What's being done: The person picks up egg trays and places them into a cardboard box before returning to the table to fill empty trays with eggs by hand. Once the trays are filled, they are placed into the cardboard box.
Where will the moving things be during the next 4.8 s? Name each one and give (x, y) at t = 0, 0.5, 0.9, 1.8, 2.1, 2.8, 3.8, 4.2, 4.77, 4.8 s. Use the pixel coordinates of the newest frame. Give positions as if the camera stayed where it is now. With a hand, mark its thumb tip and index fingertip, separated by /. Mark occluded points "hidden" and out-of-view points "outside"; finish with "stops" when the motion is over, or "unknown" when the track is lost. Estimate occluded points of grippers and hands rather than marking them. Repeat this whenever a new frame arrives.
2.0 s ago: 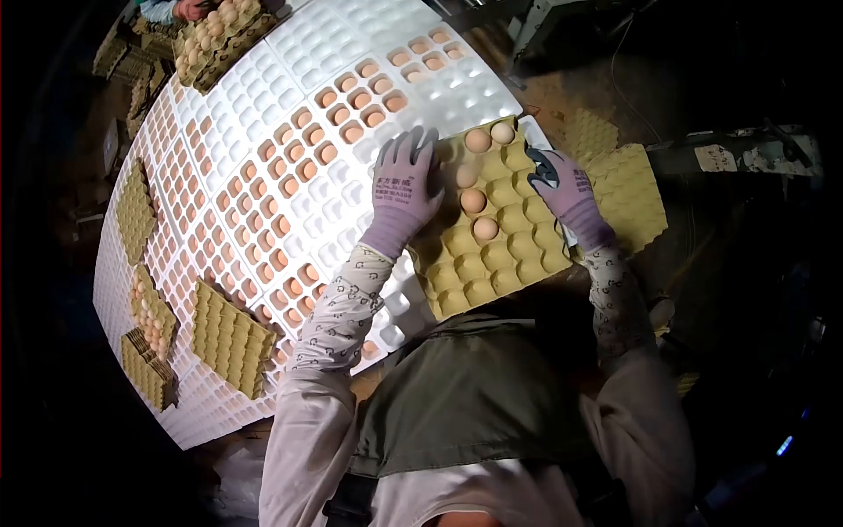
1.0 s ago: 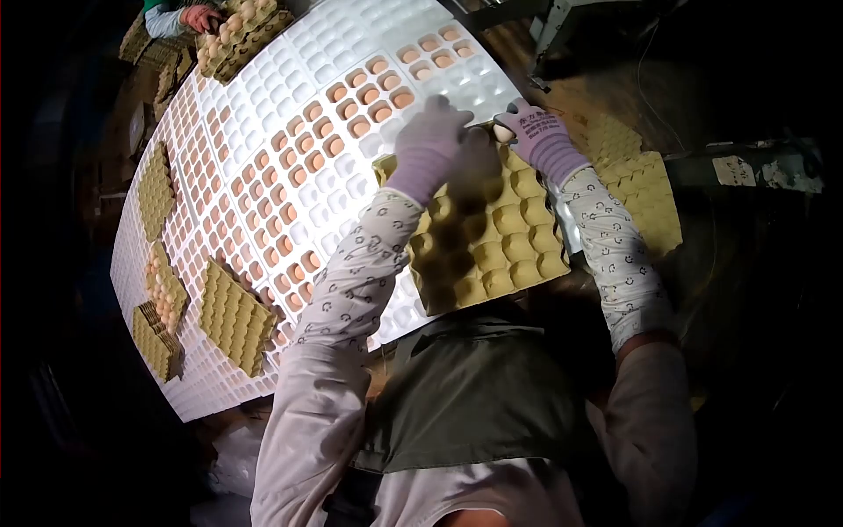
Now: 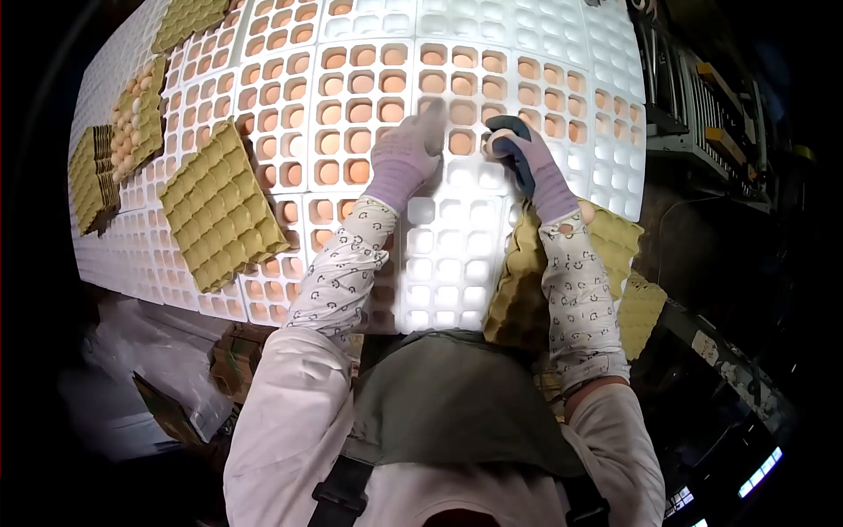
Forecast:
yellow-green pulp egg tray: (560, 274) (560, 274) (557, 274) (606, 269) (402, 178) (215, 207) stops
brown egg: (429, 111) (431, 140) (431, 140) hidden hidden hidden hidden hidden hidden hidden
left hand: (429, 145)/(425, 108) (413, 187)/(397, 158) (558, 279)/(556, 219) (136, 155)/(137, 159) (130, 183)/(135, 180) (187, 254)/(172, 247) (512, 305)/(521, 286) (517, 283)/(528, 263) (570, 185)/(564, 165) (569, 183)/(568, 163)
right hand: (490, 143)/(490, 130) (468, 206)/(487, 165) (588, 233)/(600, 218) (654, 309)/(663, 300) (425, 204)/(448, 174) (232, 232)/(224, 199) (572, 324)/(576, 308) (553, 297)/(559, 279) (551, 278)/(562, 264) (555, 278)/(568, 262)

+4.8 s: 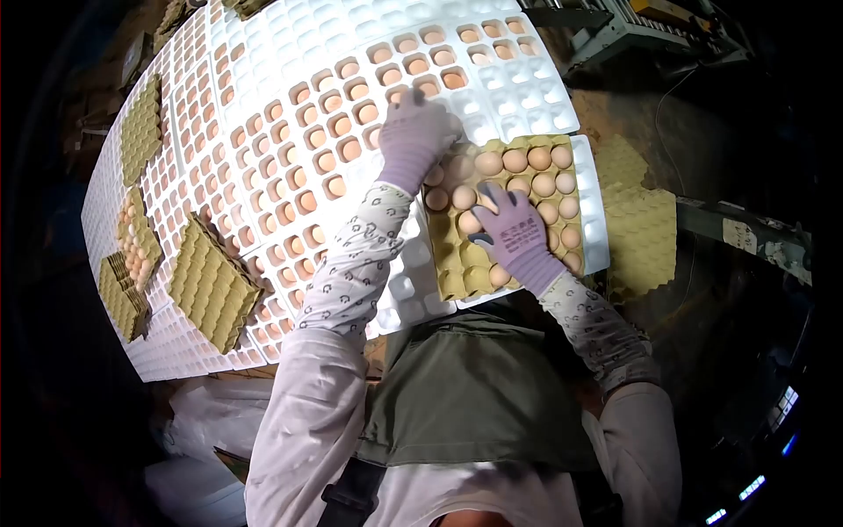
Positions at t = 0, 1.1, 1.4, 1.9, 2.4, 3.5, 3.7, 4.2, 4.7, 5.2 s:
yellow-green pulp egg tray: (503, 216) (503, 216) (503, 216) (503, 216) (503, 216) (503, 216) (503, 216) (502, 210) (483, 244) (485, 244)
left hand: (447, 132)/(439, 114) (431, 122)/(415, 87) (446, 222)/(450, 195) (471, 212)/(476, 181) (498, 198)/(495, 191) (511, 80)/(509, 49) (529, 56)/(526, 29) (411, 161)/(389, 146) (422, 275)/(404, 253) (524, 302)/(522, 285)
right hand: (481, 231)/(484, 209) (526, 192)/(532, 167) (505, 293)/(502, 272) (508, 261)/(506, 231) (513, 239)/(513, 230) (546, 76)/(559, 65) (535, 59)/(546, 45) (584, 228)/(585, 216) (567, 253)/(567, 244) (567, 305)/(569, 284)

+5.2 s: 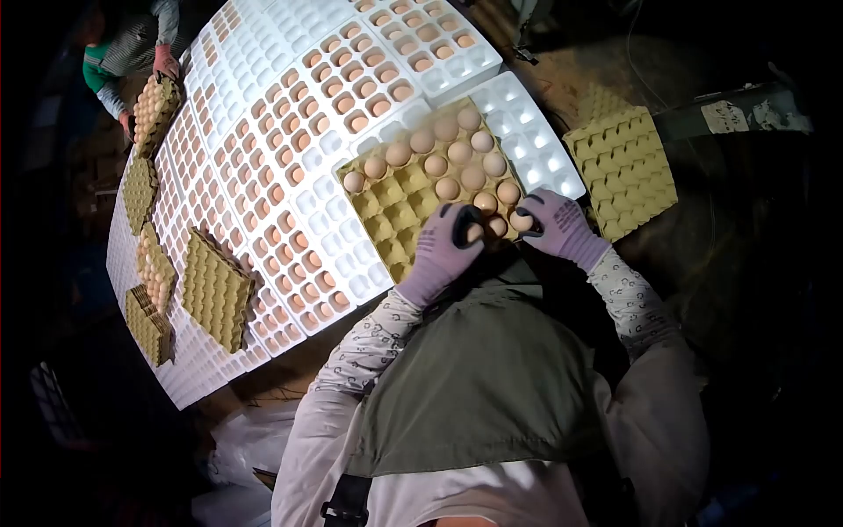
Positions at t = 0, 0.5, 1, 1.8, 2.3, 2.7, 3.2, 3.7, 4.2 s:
left hand: (473, 232)/(468, 216) (485, 214)/(486, 194) (423, 156)/(417, 125) (378, 116)/(358, 84) (359, 142)/(350, 114) (353, 180)/(337, 150) (327, 168)/(327, 162) (394, 162)/(391, 150) (317, 200)/(308, 186)
right hand: (530, 230)/(524, 206) (528, 216)/(529, 187) (546, 160)/(539, 155) (454, 54)/(464, 37) (399, 112)/(391, 92) (442, 174)/(435, 149) (454, 156)/(447, 144) (429, 144)/(414, 126) (333, 163)/(333, 146)

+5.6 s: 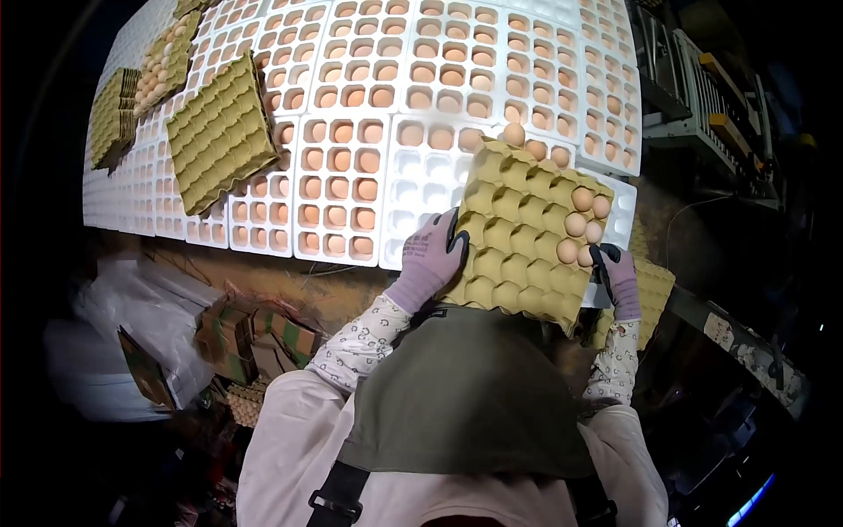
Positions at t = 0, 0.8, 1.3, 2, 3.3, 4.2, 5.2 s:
yellow-green pulp egg tray: (529, 235) (336, 225) (334, 224) (334, 224) (334, 224) (339, 230) (225, 129)
left hand: (460, 238)/(451, 210) (310, 248)/(281, 223) (337, 202)/(333, 184) (327, 164)/(324, 145) (543, 201)/(549, 166) (276, 256)/(274, 255) (171, 166)/(152, 161)
right hand: (593, 247)/(592, 253) (456, 169)/(456, 149) (399, 212)/(393, 194) (382, 173)/(385, 149) (622, 228)/(640, 224) (429, 259)/(438, 230) (366, 327)/(393, 315)

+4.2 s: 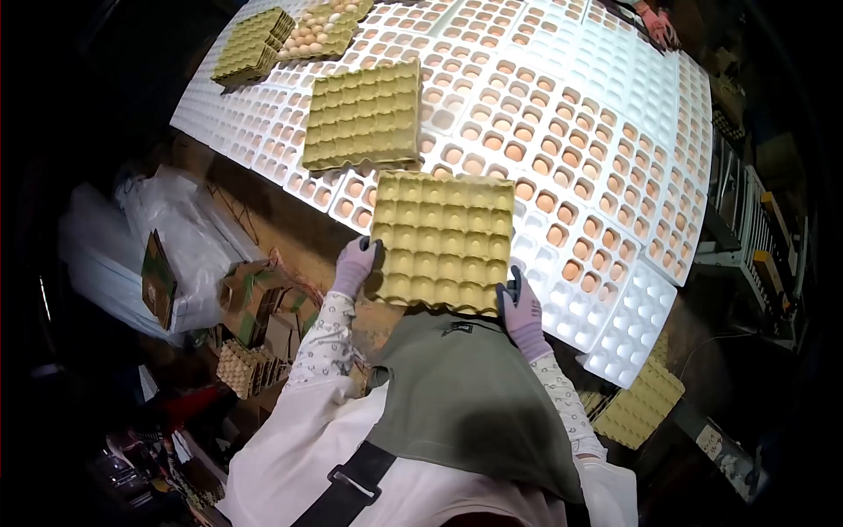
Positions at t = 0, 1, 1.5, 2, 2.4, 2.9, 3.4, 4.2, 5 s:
yellow-green pulp egg tray: (441, 242) (376, 96) stops
yellow-green pulp egg tray: hidden hidden hidden (420, 501) (435, 455) (432, 449) (424, 487) (507, 461) (457, 185)
left hand: (375, 239)/(369, 238) (319, 116)/(300, 101) (482, 452)/(510, 460) (436, 513)/(440, 510) (453, 455)/(451, 447) (453, 447)/(452, 437) (442, 496)/(454, 480) (505, 452)/(505, 418) (424, 185)/(416, 155)
right hand: (511, 293)/(525, 273) (431, 331)/(459, 329) (377, 465)/(379, 469) (413, 512)/(416, 507) (413, 470)/(410, 468) (416, 474)/(413, 467) (403, 504)/(403, 497) (507, 511)/(516, 496) (500, 222)/(510, 218)

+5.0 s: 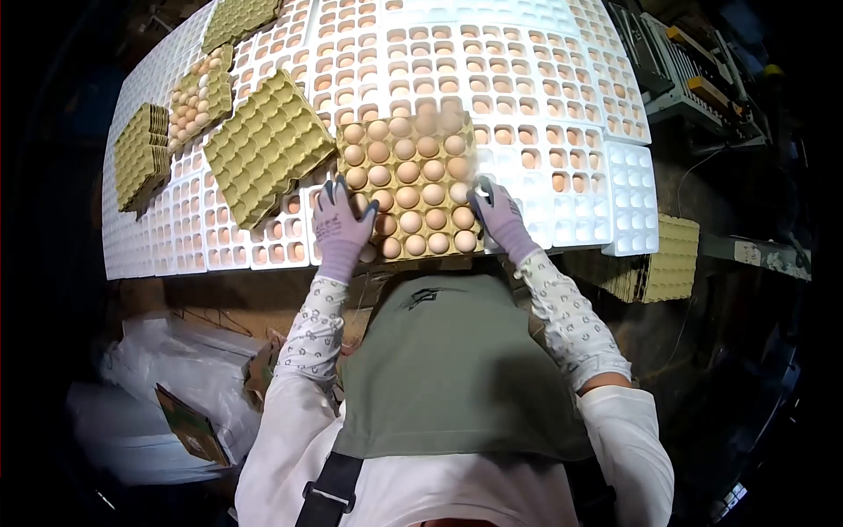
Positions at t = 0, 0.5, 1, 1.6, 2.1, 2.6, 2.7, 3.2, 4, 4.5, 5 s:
left hand: (380, 207)/(353, 182) (428, 214)/(423, 203) (434, 205)/(430, 193) (469, 215)/(472, 207) (503, 220)/(506, 207) (528, 202)/(530, 181) (528, 221)/(536, 194) (451, 257)/(463, 243) (368, 271)/(363, 242) (359, 241)/(359, 230) (382, 241)/(380, 221)
right hand: (471, 197)/(476, 186) (495, 234)/(491, 217) (476, 176)/(483, 163) (554, 211)/(556, 200) (533, 243)/(541, 223) (539, 216)/(553, 197) (529, 239)/(540, 220) (494, 254)/(507, 237) (446, 244)/(450, 222) (400, 263)/(401, 243) (418, 239)/(417, 222)

